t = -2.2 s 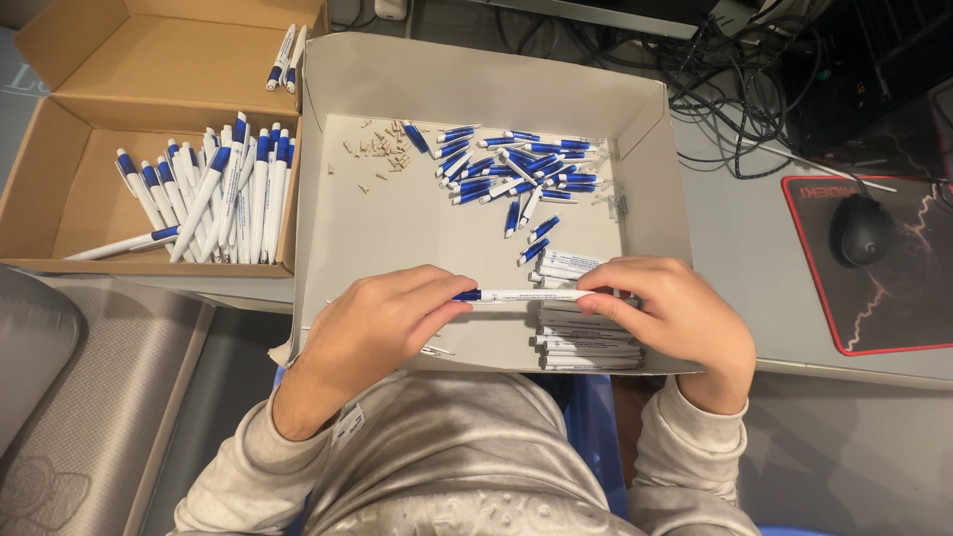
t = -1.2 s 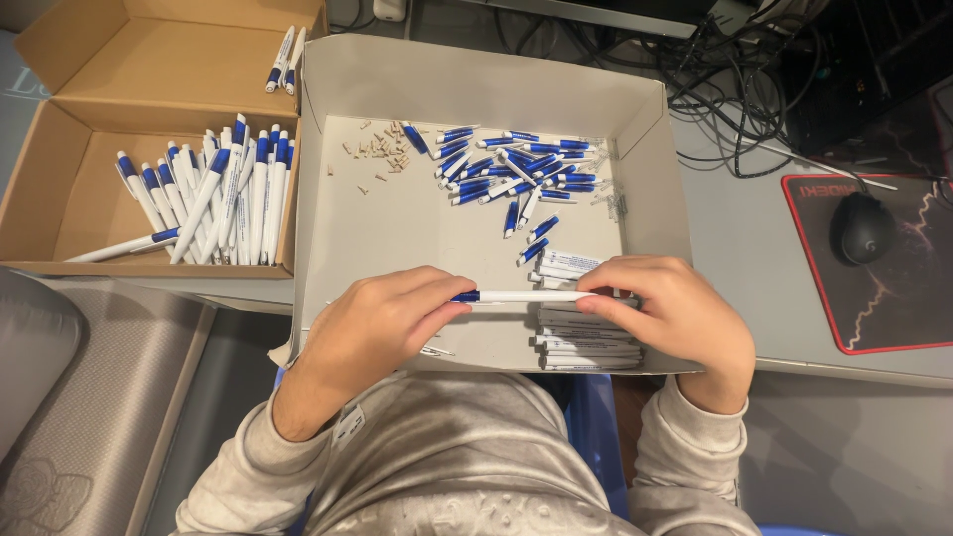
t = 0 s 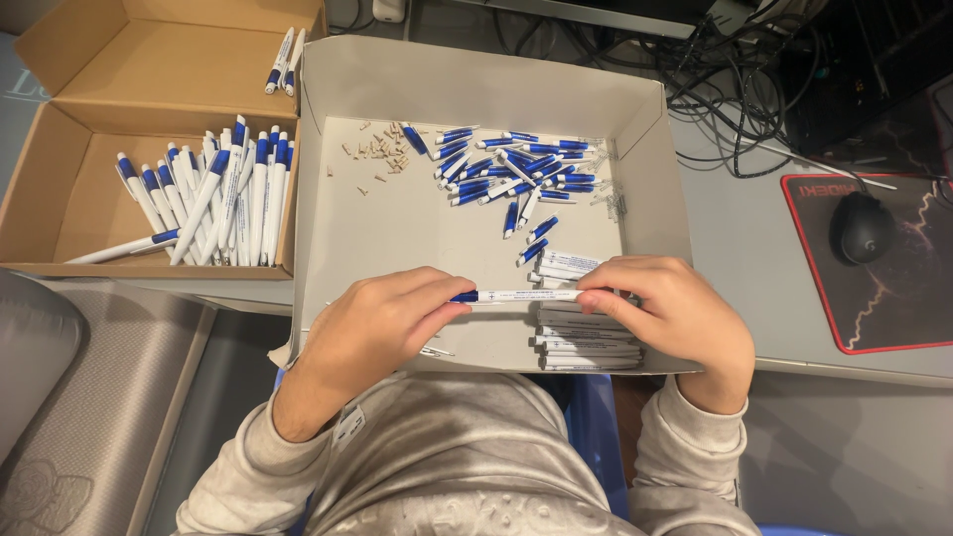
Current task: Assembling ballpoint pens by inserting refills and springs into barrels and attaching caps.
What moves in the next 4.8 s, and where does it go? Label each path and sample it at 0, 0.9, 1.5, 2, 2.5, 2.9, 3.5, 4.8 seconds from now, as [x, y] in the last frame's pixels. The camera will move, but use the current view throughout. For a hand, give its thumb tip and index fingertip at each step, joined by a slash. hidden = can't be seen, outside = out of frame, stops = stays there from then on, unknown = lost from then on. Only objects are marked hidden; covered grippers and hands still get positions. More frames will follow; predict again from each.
white pen with blue cap: [518, 296] [518, 296] [518, 295] [518, 295] [518, 295] [519, 296] [517, 301] [233, 195]
left hand: [458, 306]/[473, 288] [457, 305]/[472, 288] [458, 305]/[473, 288] [456, 304]/[473, 287] [458, 306]/[473, 288] [457, 306]/[472, 288] [457, 307]/[474, 291] [140, 138]/[88, 61]

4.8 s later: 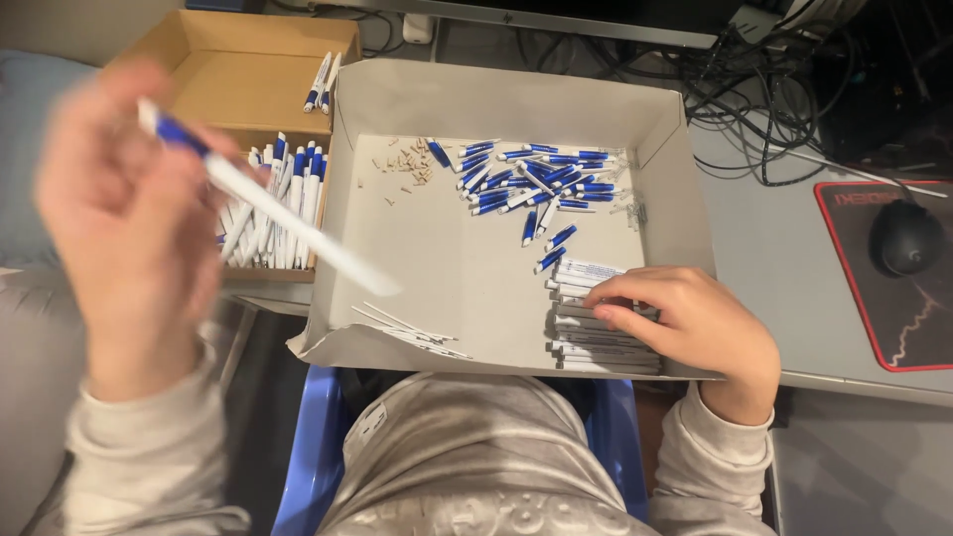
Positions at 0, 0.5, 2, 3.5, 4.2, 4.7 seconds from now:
white pen with blue cap: [268, 201] [246, 142] hidden hidden hidden hidden
thin white ink refill: hidden hidden hidden [435, 302] [454, 289] [454, 292]
left hand: [193, 152]/[155, 89] [222, 84]/[228, 53] [366, 182]/[378, 193] [409, 297]/[403, 300] [435, 292]/[424, 295] [434, 293]/[425, 294]
right hand: [601, 311]/[591, 309] [605, 310]/[594, 307] [604, 311]/[593, 308] [646, 214]/[633, 202] [624, 214]/[622, 215] [633, 206]/[623, 205]

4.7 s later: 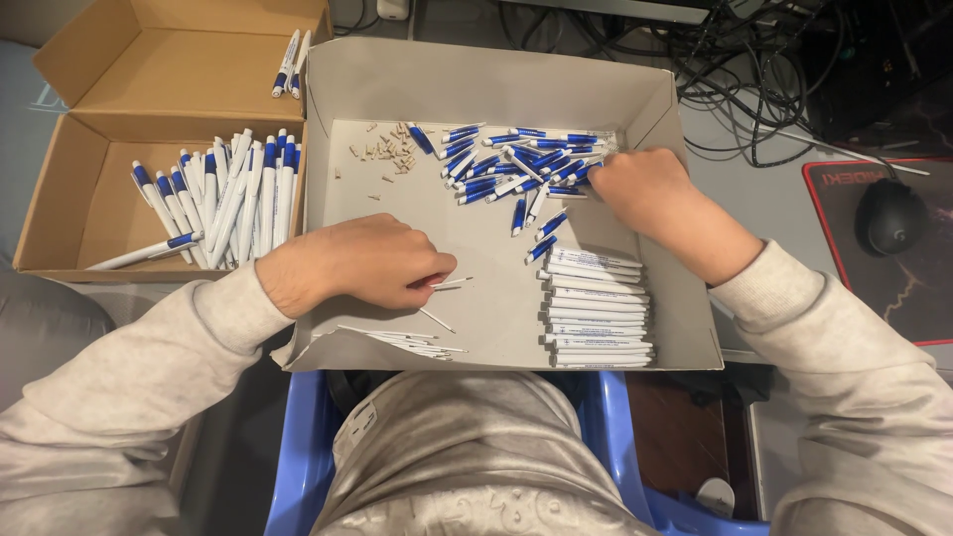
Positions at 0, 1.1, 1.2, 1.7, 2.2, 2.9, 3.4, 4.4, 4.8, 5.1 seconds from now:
thin white ink refill: [444, 284] [443, 284] [444, 283] [444, 284] [441, 285] [441, 283] [441, 284] [459, 249] [485, 252] [491, 260]
small metal spring: hidden hidden hidden hidden hidden hidden hidden [584, 202] [560, 236] [552, 246]
left hand: [423, 287]/[413, 288] [421, 287]/[411, 289] [422, 287]/[411, 289] [422, 287]/[413, 288] [420, 285]/[411, 288] [419, 285]/[410, 288] [419, 283]/[410, 286] [445, 253]/[440, 253] [471, 259]/[470, 257] [475, 268]/[472, 265]
right hand: [625, 189]/[615, 188] [628, 181]/[633, 187] [629, 186]/[633, 188] [635, 182]/[627, 184] [622, 182]/[625, 183] [610, 204]/[621, 206] [617, 202]/[613, 204] [596, 190]/[606, 197] [565, 240]/[572, 232] [560, 252]/[562, 243]

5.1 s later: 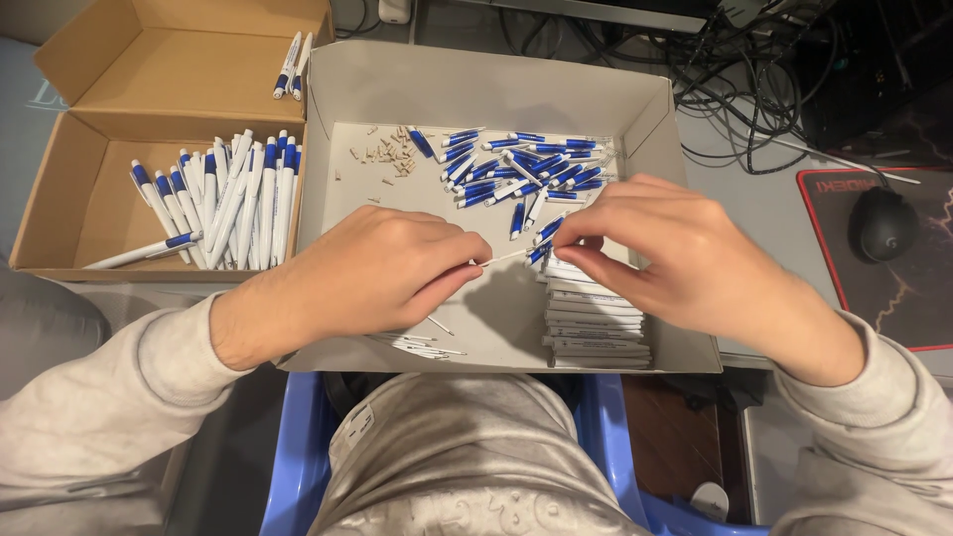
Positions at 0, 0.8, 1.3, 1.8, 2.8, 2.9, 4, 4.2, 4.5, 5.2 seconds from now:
thin white ink refill: [488, 262] [496, 277] [492, 274] [464, 270] [469, 270] [469, 269] hidden hidden hidden hidden
small metal spring: [549, 249] [507, 272] [513, 269] [486, 266] [491, 268] [491, 266] hidden hidden hidden hidden
white pen barrel: hidden hidden hidden [585, 257] [568, 259] [563, 269] [512, 265] [512, 270] [512, 282] [508, 285]
left hand: [473, 269]/[470, 267] [488, 283]/[476, 284] [475, 283]/[452, 288] [451, 278]/[423, 286] [455, 272]/[441, 278] [457, 271]/[443, 274] [485, 286]/[530, 231] [443, 191]/[451, 161] [377, 189]/[376, 185] [389, 196]/[400, 190]
right hand: [558, 255]/[559, 245] [511, 276]/[526, 273] [506, 286]/[529, 271] [592, 248]/[596, 259] [582, 270]/[585, 262] [576, 283]/[576, 272] [524, 284]/[524, 274] [518, 284]/[518, 273] [513, 285]/[514, 285] [512, 288]/[503, 289]

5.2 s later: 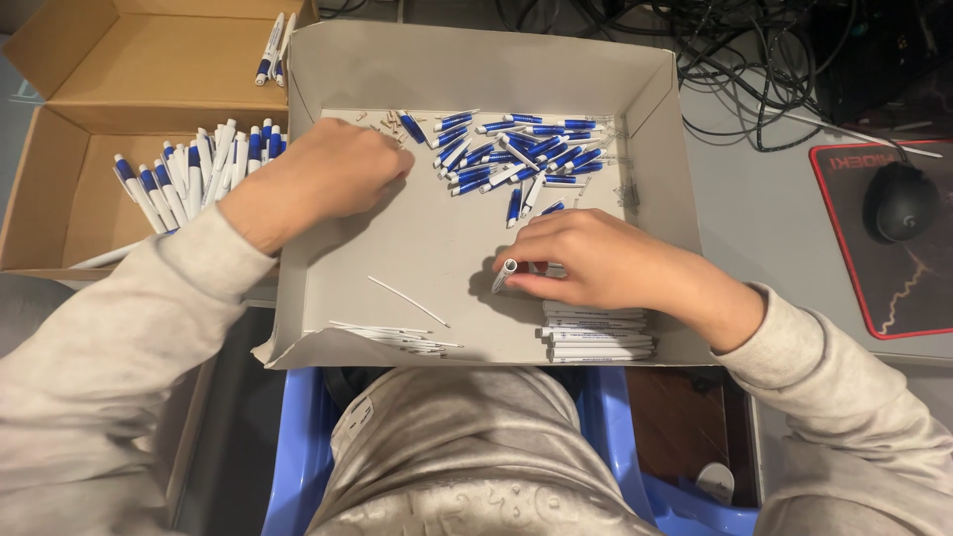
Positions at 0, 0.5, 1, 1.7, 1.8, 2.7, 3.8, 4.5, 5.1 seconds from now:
blue and white pen cap: hidden hidden hidden [548, 212] [548, 212] [548, 212] [577, 215] [538, 267] [534, 272]
tiny tan plastic insert: hidden hidden [481, 318] hidden hidden hidden hidden hidden [493, 272]
left hand: [380, 185]/[391, 178] [463, 304]/[452, 295] [476, 328]/[467, 328] [474, 319]/[458, 323] [474, 321]/[458, 321] [475, 320]/[456, 325] [474, 317]/[462, 322] [484, 316]/[482, 298] [493, 271]/[479, 276]
right hand: [507, 279]/[498, 280] [512, 286]/[494, 278] [513, 285]/[502, 278] [602, 178]/[599, 195] [591, 180]/[587, 194] [590, 199]/[588, 211] [574, 228]/[584, 222] [518, 288]/[499, 283] [515, 288]/[503, 280]

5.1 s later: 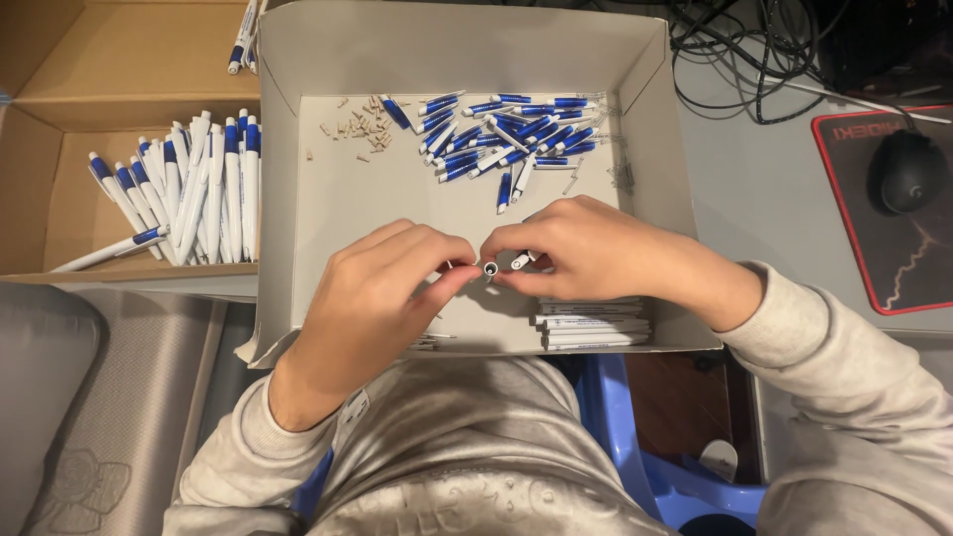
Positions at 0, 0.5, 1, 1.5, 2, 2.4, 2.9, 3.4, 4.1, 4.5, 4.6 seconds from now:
blue and white pen cap: [524, 261] [525, 261] [522, 262] [523, 262] [523, 263] [522, 264] [521, 259] [528, 221] [527, 246] stops
tiny tan plastic insert: [476, 264] [485, 268] [494, 273] hidden hidden hidden hidden hidden hidden hidden hidden
left hand: [477, 263]/[463, 268] [471, 271]/[489, 271] [484, 274]/[483, 276] [480, 276]/[485, 269] [481, 278]/[497, 274] [478, 274]/[496, 273] [484, 279]/[484, 279] [484, 277]/[485, 261] [492, 272]/[496, 262] [494, 273]/[489, 274] [492, 275]/[491, 272]
right hand: [504, 278]/[492, 270] [507, 275]/[494, 270] [507, 277]/[502, 273] [507, 277]/[499, 273] [507, 277]/[497, 276] [506, 277]/[508, 278] [510, 276]/[499, 270] [523, 238]/[485, 215] [526, 260]/[510, 251] [525, 263]/[518, 261] [530, 264]/[520, 260]

